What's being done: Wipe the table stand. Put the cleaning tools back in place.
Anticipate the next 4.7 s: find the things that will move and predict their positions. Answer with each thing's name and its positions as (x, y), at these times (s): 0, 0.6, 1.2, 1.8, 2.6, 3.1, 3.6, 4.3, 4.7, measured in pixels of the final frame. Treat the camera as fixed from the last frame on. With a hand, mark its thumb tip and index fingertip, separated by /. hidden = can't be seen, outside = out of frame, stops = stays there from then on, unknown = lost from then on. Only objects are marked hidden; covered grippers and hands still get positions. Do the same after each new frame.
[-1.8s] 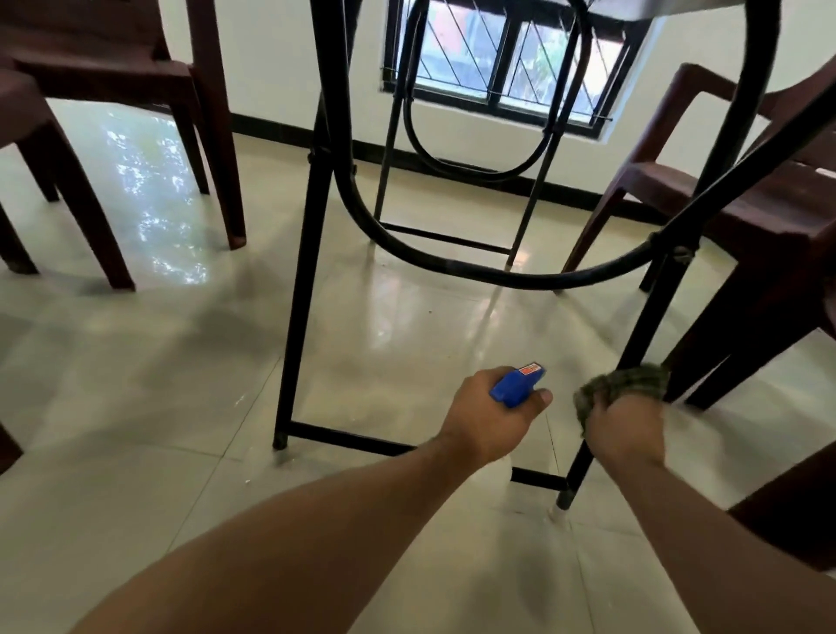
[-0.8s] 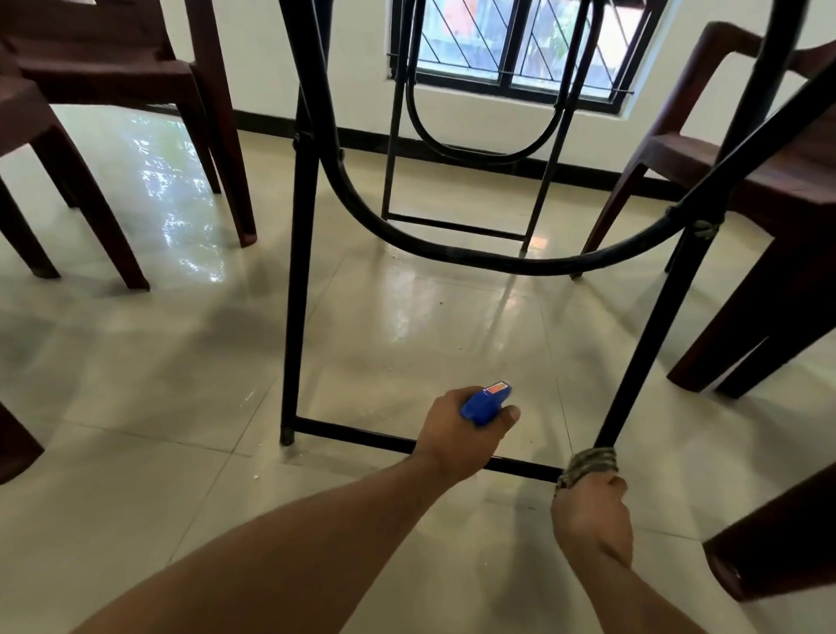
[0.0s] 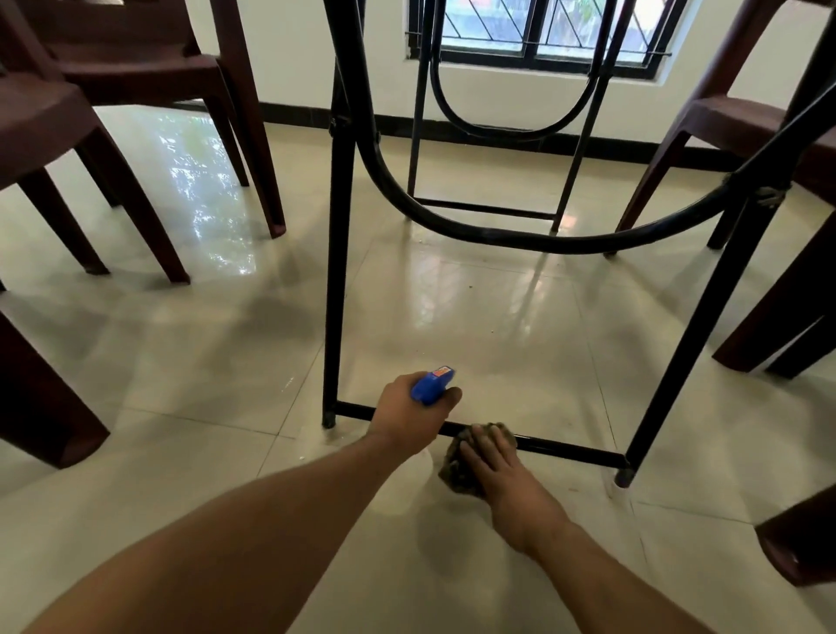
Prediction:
spray bottle with blue nozzle: (430, 391) (374, 409) (224, 423) (286, 380) hidden hidden hidden hidden hidden
green checked cloth: (470, 459) (539, 459) (326, 419) (349, 382) hidden hidden hidden hidden hidden
left hand: (457, 387)/(441, 400) (405, 407)/(390, 414) (260, 416)/(245, 425) (319, 374)/(288, 408) unknown
right hand: (503, 487)/(469, 428) (538, 471)/(556, 428) (327, 449)/(328, 393) (344, 421)/(351, 355) unknown

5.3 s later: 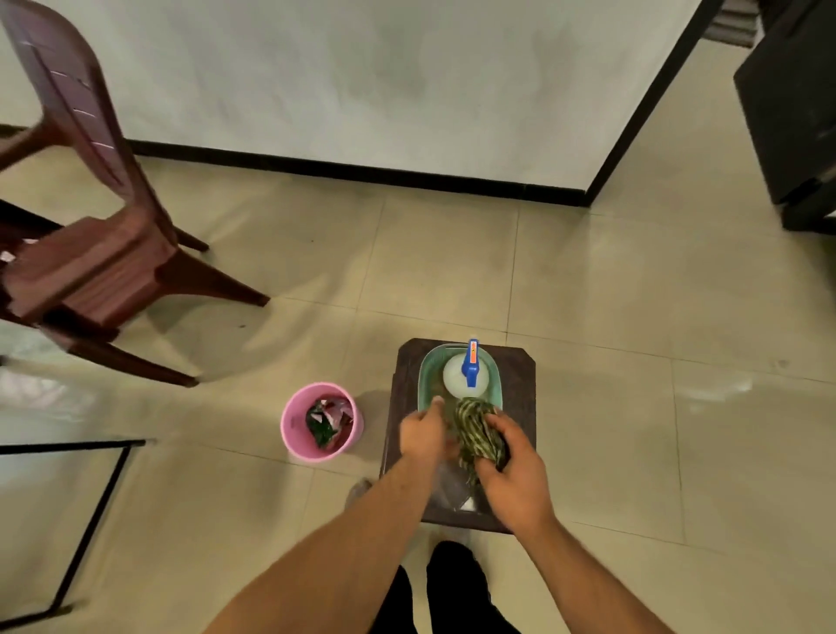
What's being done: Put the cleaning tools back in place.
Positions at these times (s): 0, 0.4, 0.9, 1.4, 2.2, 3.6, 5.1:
green checked cloth: (478, 433) (440, 460) (431, 476) (443, 469) (462, 481) (461, 447) (479, 429)
left hand: (440, 400)/(452, 417) (422, 456)/(446, 449) (406, 517)/(435, 495) (390, 479)/(416, 482) (433, 468)/(423, 452) (446, 447)/(433, 437) (354, 505)/(332, 464)
right hand: (483, 463)/(483, 416) (488, 460)/(492, 443) (451, 486)/(455, 450) (453, 502)/(459, 482) (490, 503)/(478, 495) (472, 453)/(480, 457) (387, 496)/(393, 446)

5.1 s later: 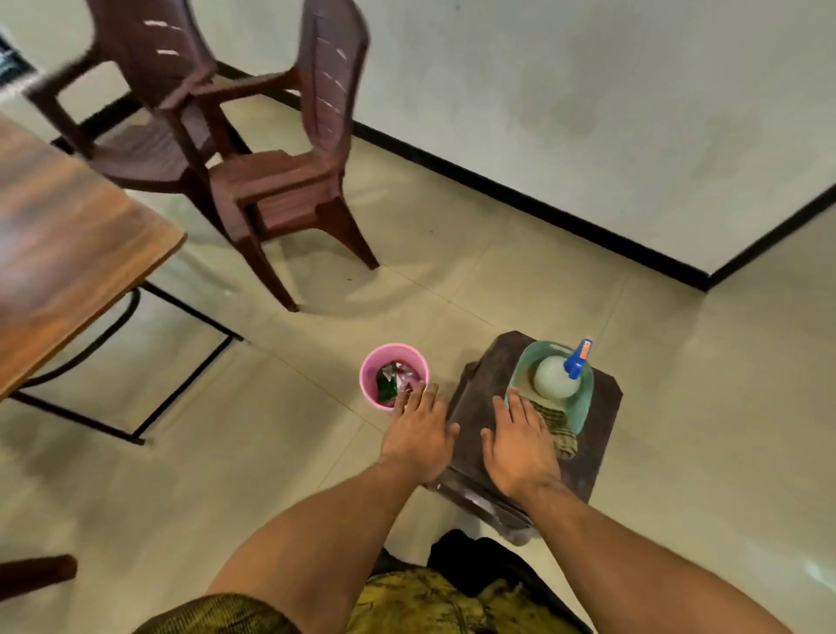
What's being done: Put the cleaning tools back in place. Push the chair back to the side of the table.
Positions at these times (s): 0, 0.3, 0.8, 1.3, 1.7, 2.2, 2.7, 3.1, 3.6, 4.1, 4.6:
maroon plastic armchair: (33, 575) (33, 575) (33, 575) (33, 575) (33, 575) (33, 575) outside outside outside outside outside
left hand: (457, 418)/(443, 383) (311, 436)/(297, 400) outside outside outside outside unknown
right hand: (485, 422)/(498, 390) (350, 430)/(361, 385) (42, 486)/(43, 436) outside outside outside outside outside unknown

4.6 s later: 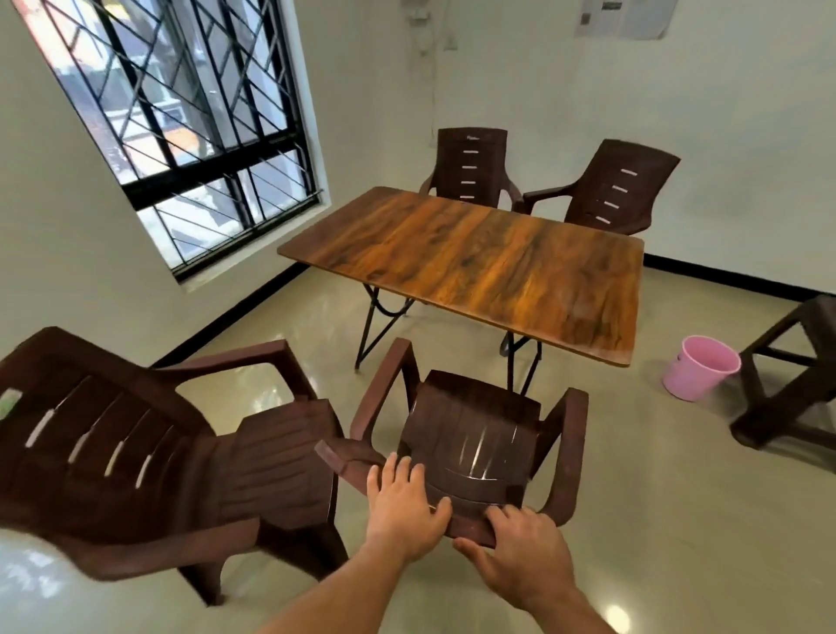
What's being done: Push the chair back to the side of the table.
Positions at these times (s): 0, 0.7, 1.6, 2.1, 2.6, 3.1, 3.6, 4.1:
maroon plastic armchair: (460, 451) (453, 432) (461, 435) (210, 413) stops
maroon plastic armchair: (196, 471) (196, 471) (196, 471) (196, 471) (196, 471) (196, 471) (220, 457) (205, 460)
left hand: (445, 492)/(419, 459) (424, 486)/(427, 464) (413, 475)/(437, 460) (384, 496)/(398, 436) (52, 501)/(65, 454) outside outside/(1, 390) outside
right hand: (453, 536)/(484, 514) (450, 495)/(478, 500) (501, 499)/(488, 472) (409, 486)/(432, 434) (50, 492)/(104, 440) outside outside outside

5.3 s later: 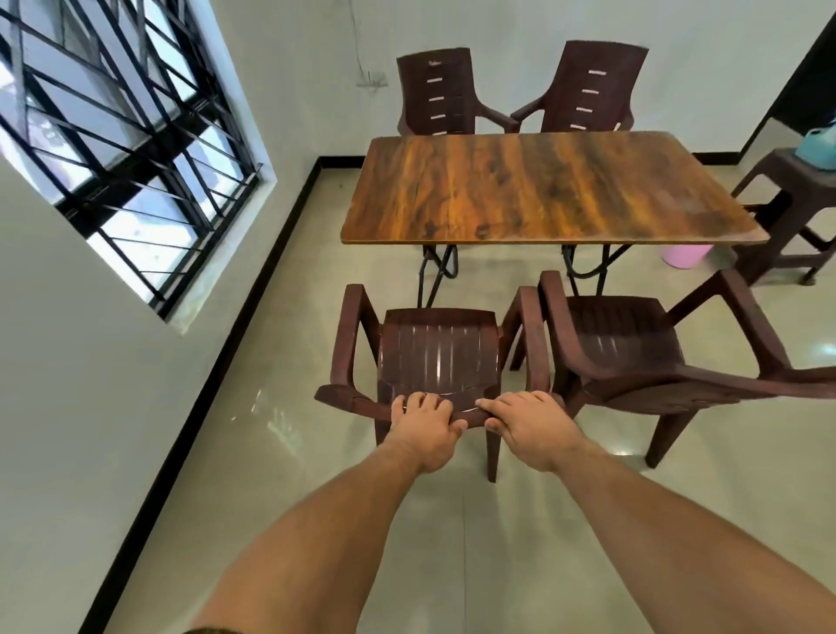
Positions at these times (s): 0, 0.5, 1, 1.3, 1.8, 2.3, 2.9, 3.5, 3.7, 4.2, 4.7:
maroon plastic armchair: (435, 373) (440, 346) (441, 354) (443, 357) (447, 356) (449, 358) (453, 357) (435, 342) stops
left hand: (461, 417)/(448, 414) (479, 377)/(456, 372) (560, 369)/(545, 349) (554, 370)/(546, 362) (547, 361)/(554, 362) (550, 366)/(558, 362) (556, 377)/(561, 369) (527, 341)/(497, 326) (451, 334)/(424, 323) (308, 298)/(301, 292) (294, 263)/(304, 249)
right hand: (485, 416)/(477, 397) (490, 371)/(484, 357) (601, 346)/(607, 321) (679, 379)/(684, 356) (694, 369)/(667, 357) (699, 375)/(671, 370) (696, 381)/(670, 367) (570, 341)/(565, 303) (490, 324)/(487, 291) (337, 292)/(348, 274) (325, 249)/(340, 233)

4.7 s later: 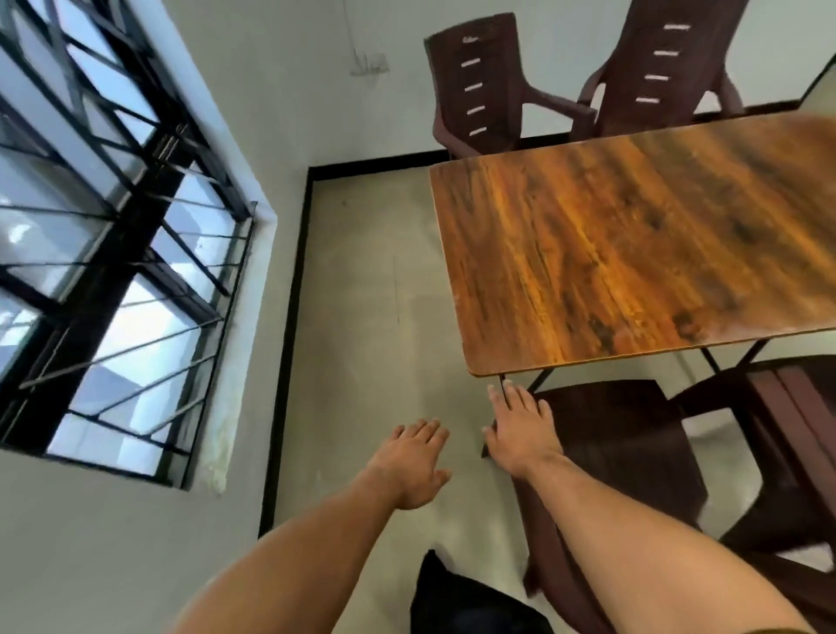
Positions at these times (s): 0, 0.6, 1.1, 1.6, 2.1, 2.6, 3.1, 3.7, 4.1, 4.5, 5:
maroon plastic armchair: (481, 105) (481, 105) (481, 105) (481, 105) (481, 105) (491, 113) (492, 110) (488, 102) (500, 113) (503, 122) (503, 124)
left hand: (448, 465)/(443, 420) (425, 308)/(458, 290) (410, 215)/(444, 208) (420, 132)/(443, 127) (440, 30)/(455, 22) (475, 28)/(483, 36) (481, 35)/(485, 44) (473, 22)/(485, 34) (496, 30)/(506, 42) (496, 35)/(507, 49) (497, 41)/(506, 56)
right hand: (485, 422)/(493, 381) (441, 311)/(474, 299) (428, 215)/(457, 225) (434, 117)/(451, 128) (448, 26)/(462, 25) (458, 25)/(477, 33) (465, 17)/(479, 34) (466, 11)/(460, 34) (487, 14)/(476, 37) (490, 19)/(478, 46) (494, 20)/(480, 45)

